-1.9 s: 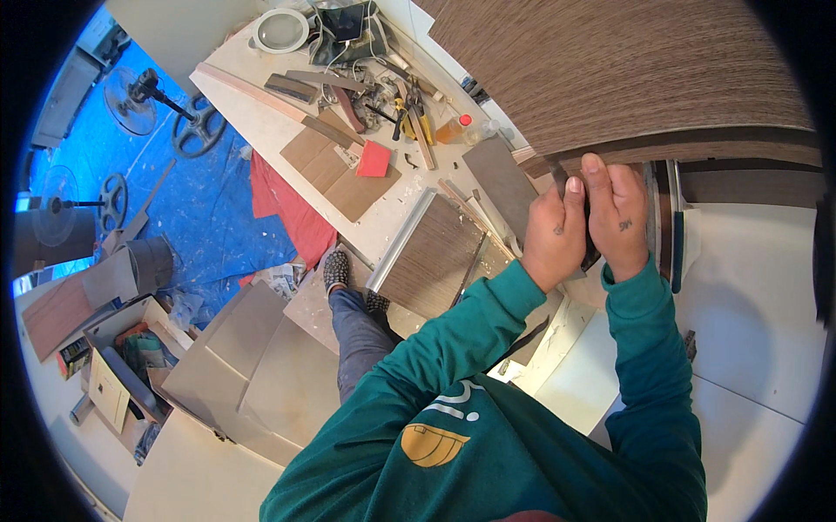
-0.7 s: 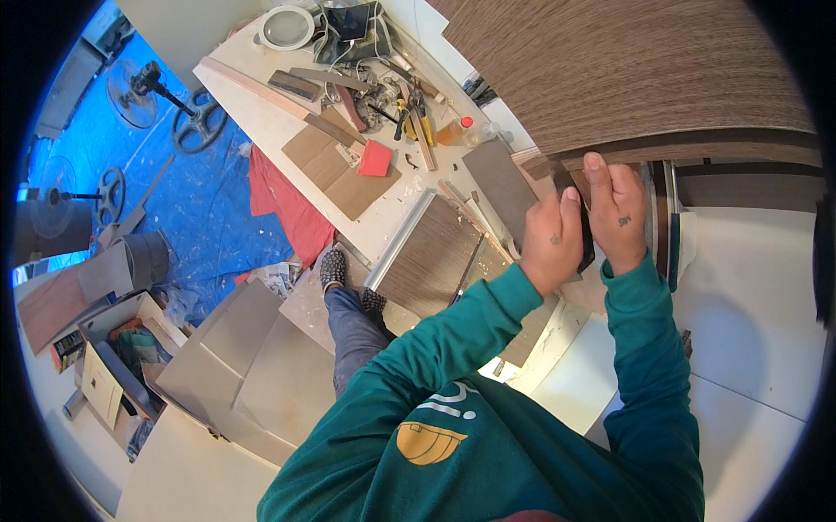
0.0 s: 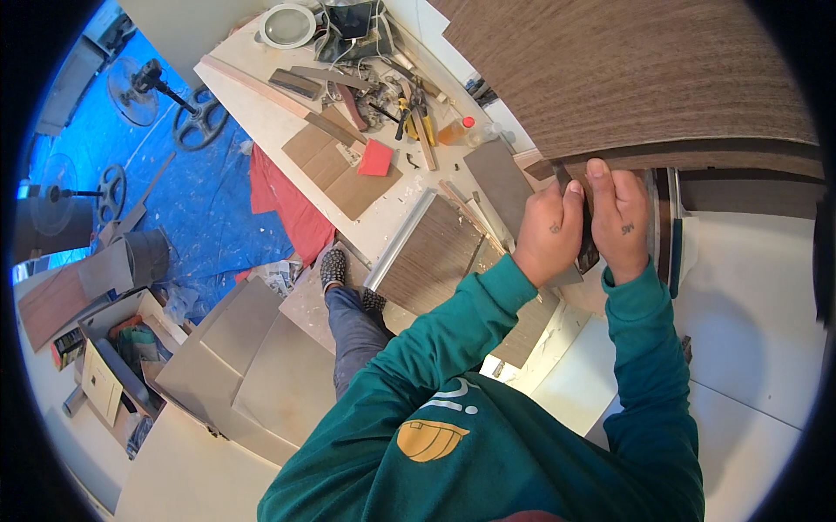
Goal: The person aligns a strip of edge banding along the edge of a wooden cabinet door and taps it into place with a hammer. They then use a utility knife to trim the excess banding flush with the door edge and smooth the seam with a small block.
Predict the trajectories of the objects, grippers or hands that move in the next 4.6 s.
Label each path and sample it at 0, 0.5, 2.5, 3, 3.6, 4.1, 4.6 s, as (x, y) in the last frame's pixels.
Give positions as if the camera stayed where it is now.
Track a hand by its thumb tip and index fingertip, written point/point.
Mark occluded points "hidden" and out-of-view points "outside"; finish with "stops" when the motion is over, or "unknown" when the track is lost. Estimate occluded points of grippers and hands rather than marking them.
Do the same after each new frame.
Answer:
left hand: (574, 184)/(573, 198) (593, 202)/(579, 203) (569, 190)/(590, 182) (569, 182)/(593, 172) (566, 170)/(595, 172) (569, 186)/(592, 182) (567, 173)/(590, 183)

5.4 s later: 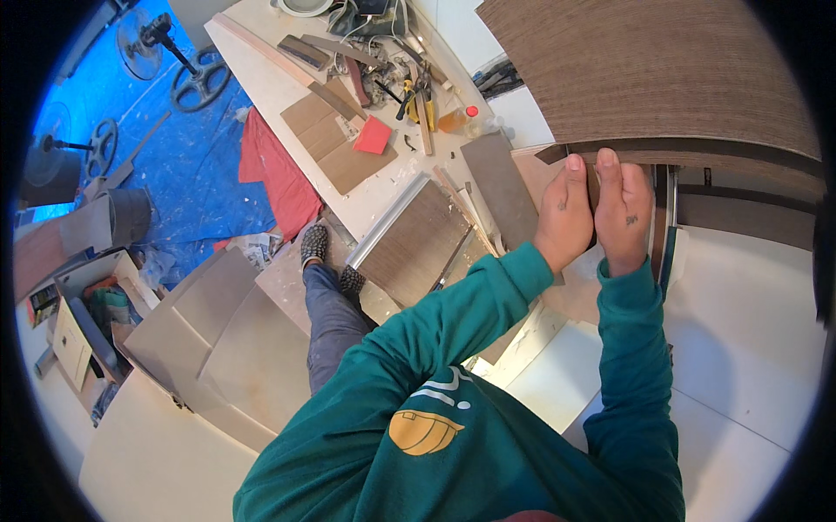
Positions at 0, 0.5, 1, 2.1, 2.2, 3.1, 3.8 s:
flat dark metal blade: (588, 193) (585, 195) (590, 193) (590, 192) (592, 190) (573, 196) (517, 132)
small brown edge banding offcut: (550, 154) (550, 154) (550, 154) (550, 154) (550, 154) (550, 154) (537, 133)
left hand: (573, 159)/(597, 170) (571, 169)/(592, 182) (575, 158)/(593, 165) (577, 160)/(592, 174) (576, 157)/(593, 171) (567, 167)/(587, 189) (551, 137)/(541, 132)

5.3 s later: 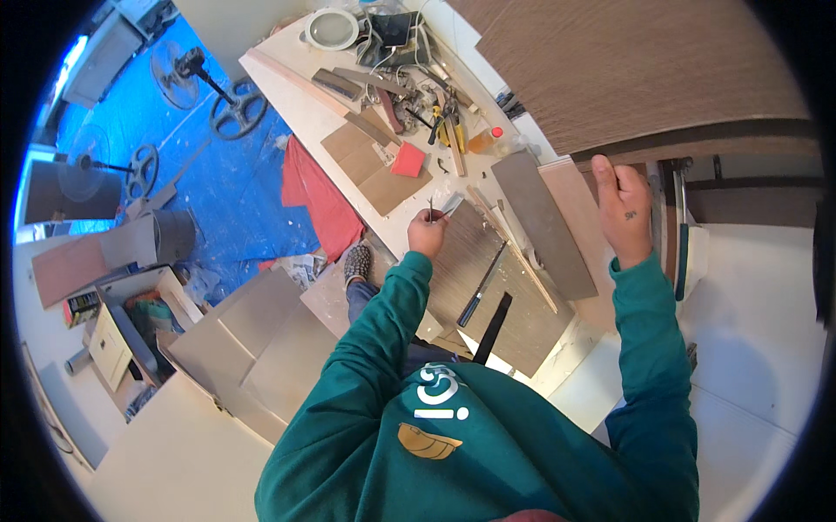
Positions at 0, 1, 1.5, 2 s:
flat dark metal blade: (431, 213) (355, 268) (382, 262) (488, 233)
left hand: (448, 218)/(441, 217) (371, 270)/(369, 269) (385, 233)/(402, 224) (490, 242)/(487, 229)
right hand: (593, 161)/(604, 189) (663, 181)/(659, 177) (442, 339)/(442, 313) (470, 259)/(475, 227)

